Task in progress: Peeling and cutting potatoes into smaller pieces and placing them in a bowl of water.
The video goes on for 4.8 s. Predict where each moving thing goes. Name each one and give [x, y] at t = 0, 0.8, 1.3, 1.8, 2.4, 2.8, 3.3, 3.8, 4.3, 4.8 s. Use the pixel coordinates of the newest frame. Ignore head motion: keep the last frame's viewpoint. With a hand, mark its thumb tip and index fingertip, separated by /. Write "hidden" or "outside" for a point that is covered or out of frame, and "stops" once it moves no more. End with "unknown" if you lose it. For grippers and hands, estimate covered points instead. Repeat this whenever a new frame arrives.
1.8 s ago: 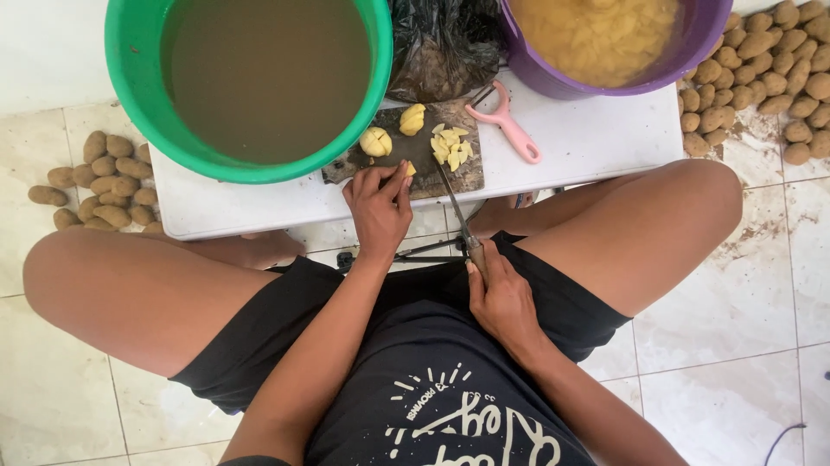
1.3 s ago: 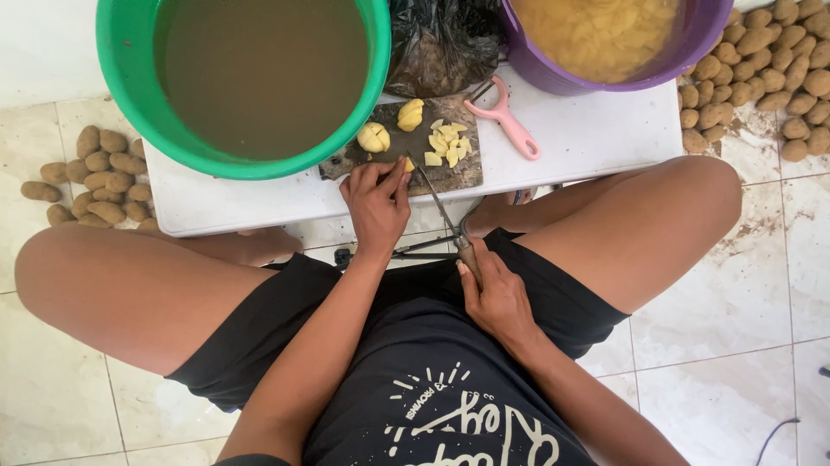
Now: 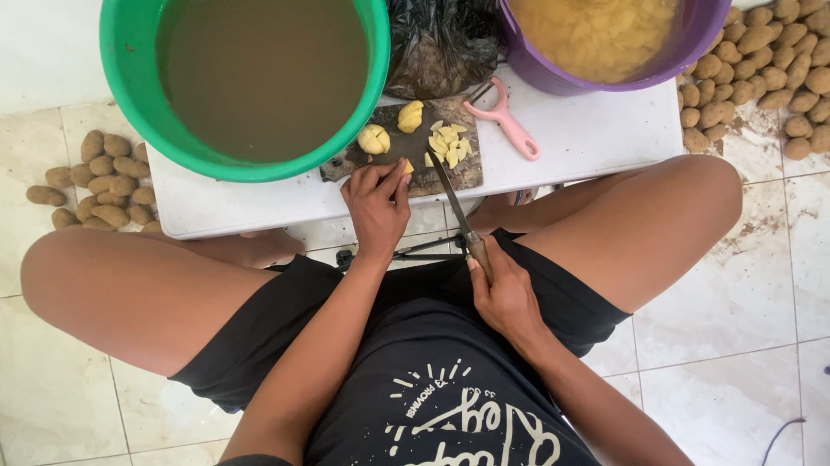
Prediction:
kitchen knife with worn handle: [459, 215] [445, 221] [443, 223] [444, 222] [447, 220] [443, 218] [444, 218] [448, 221] [446, 218] [454, 227]
right hand: [470, 261]/[482, 232] [462, 269]/[467, 239] [458, 273]/[461, 244] [459, 268]/[465, 237] [460, 266]/[470, 236] [458, 268]/[464, 236] [461, 261]/[465, 231] [461, 269]/[471, 239] [460, 266]/[467, 237] [474, 280]/[480, 248]

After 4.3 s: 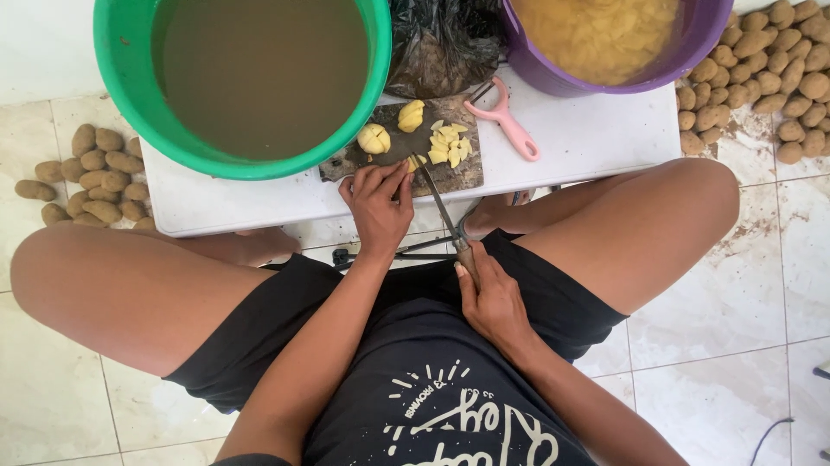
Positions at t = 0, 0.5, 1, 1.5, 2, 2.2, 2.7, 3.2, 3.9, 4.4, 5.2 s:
kitchen knife with worn handle: [446, 219] [454, 228] [457, 222] [454, 225] [450, 228] [449, 225] [448, 228] [443, 219] [447, 218] [437, 203] [448, 216]
right hand: [459, 268]/[467, 238] [473, 281]/[480, 249] [471, 273]/[478, 243] [465, 273]/[473, 243] [461, 274]/[468, 243] [461, 273]/[467, 241] [459, 276]/[465, 245] [457, 264]/[467, 229] [460, 265]/[473, 234] [454, 255]/[463, 225] [463, 264]/[475, 233]

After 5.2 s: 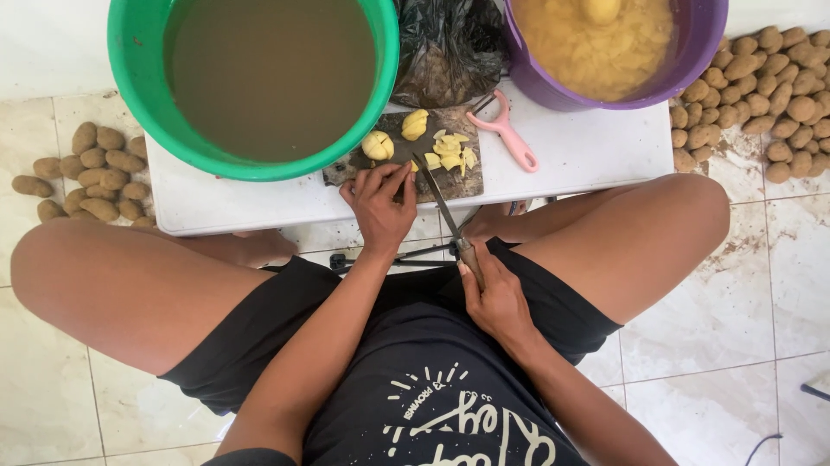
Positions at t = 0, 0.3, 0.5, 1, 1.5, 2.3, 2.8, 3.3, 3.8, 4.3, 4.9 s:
right hand: [463, 267]/[474, 238] [461, 268]/[471, 238] [461, 269]/[472, 240] [454, 251]/[461, 222] [474, 267]/[485, 239] [468, 270]/[477, 239] [463, 273]/[470, 245] [468, 273]/[478, 244] [464, 273]/[473, 243] [453, 257]/[461, 228] [463, 273]/[474, 243]

